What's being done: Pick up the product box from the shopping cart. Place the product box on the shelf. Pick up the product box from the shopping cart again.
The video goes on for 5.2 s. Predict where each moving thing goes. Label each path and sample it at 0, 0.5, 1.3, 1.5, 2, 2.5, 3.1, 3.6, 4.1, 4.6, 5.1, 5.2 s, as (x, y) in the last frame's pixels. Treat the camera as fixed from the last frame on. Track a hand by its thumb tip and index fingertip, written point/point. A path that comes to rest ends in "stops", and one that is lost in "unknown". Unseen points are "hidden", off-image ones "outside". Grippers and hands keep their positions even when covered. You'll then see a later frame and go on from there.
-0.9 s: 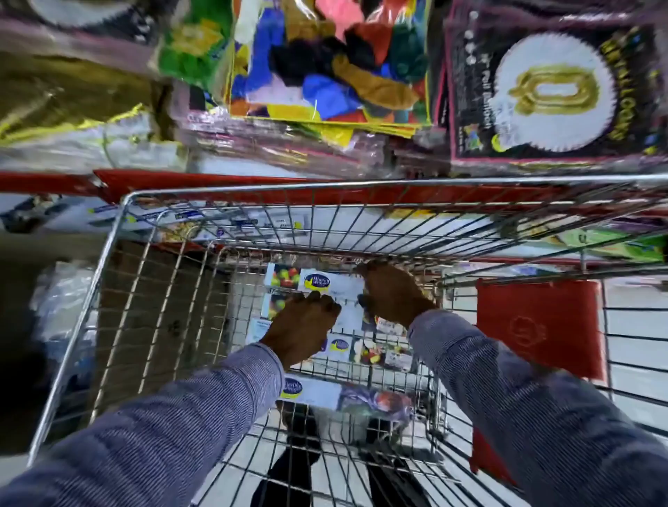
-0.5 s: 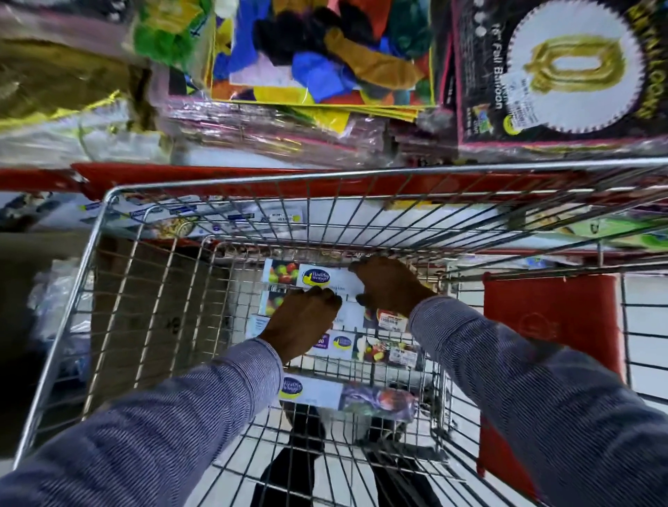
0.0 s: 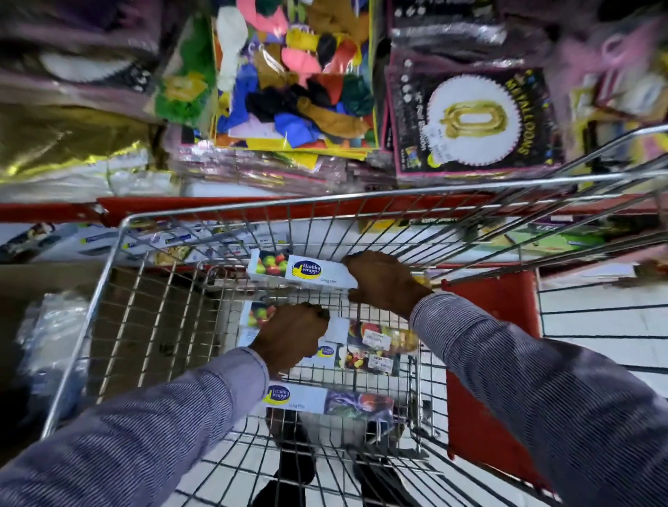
light blue cling wrap box: (336, 274) (328, 110) hidden outside outside hidden outside stops
light blue cling wrap box: (329, 327) (359, 312) hidden hidden hidden hidden hidden hidden hidden hidden hidden hidden
left hand: (300, 340)/(307, 330) (287, 329)/(319, 219) unknown
right hand: (349, 294)/(348, 265) (389, 136)/(382, 40) unknown

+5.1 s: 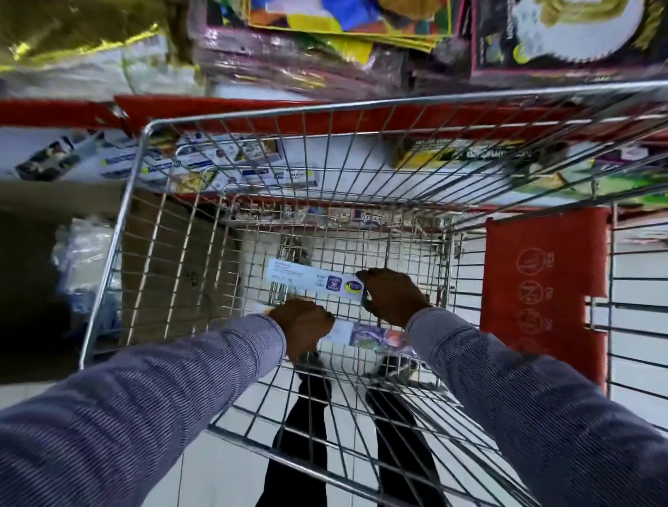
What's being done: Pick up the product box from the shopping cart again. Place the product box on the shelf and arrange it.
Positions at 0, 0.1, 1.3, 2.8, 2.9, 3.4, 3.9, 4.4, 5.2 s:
light blue cling wrap box with purple label: (339, 285) (339, 283) (353, 262) (376, 175) (392, 100) hidden hidden hidden hidden
light blue cling wrap box: (334, 330) (336, 331) (338, 334) (385, 285) (401, 250) hidden hidden hidden hidden
left hand: (312, 333)/(317, 320) (311, 334)/(323, 309) (313, 335)/(338, 296) (357, 302)/(371, 254) (374, 269)/(390, 205) unknown
right hand: (369, 297)/(362, 275) (368, 299)/(362, 274) (385, 277)/(378, 255) (417, 210)/(413, 155) (449, 151)/(445, 73) unknown

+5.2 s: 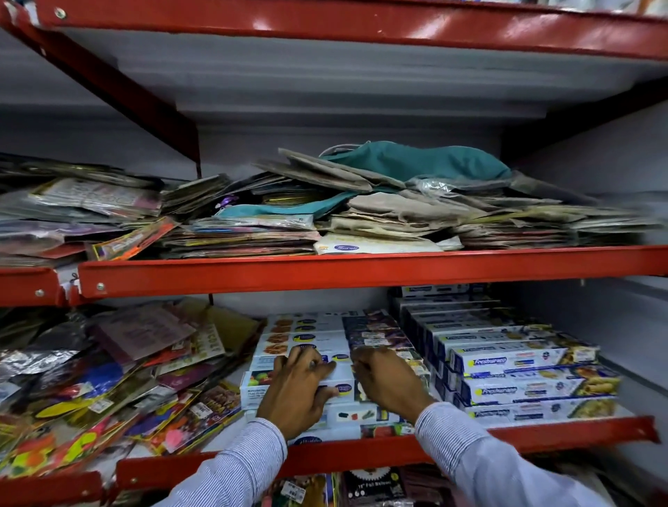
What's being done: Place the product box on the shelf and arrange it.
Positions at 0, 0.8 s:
left hand: (337, 386)/(332, 367) (330, 389)/(326, 355)
right hand: (357, 362)/(363, 377) (359, 368)/(354, 347)

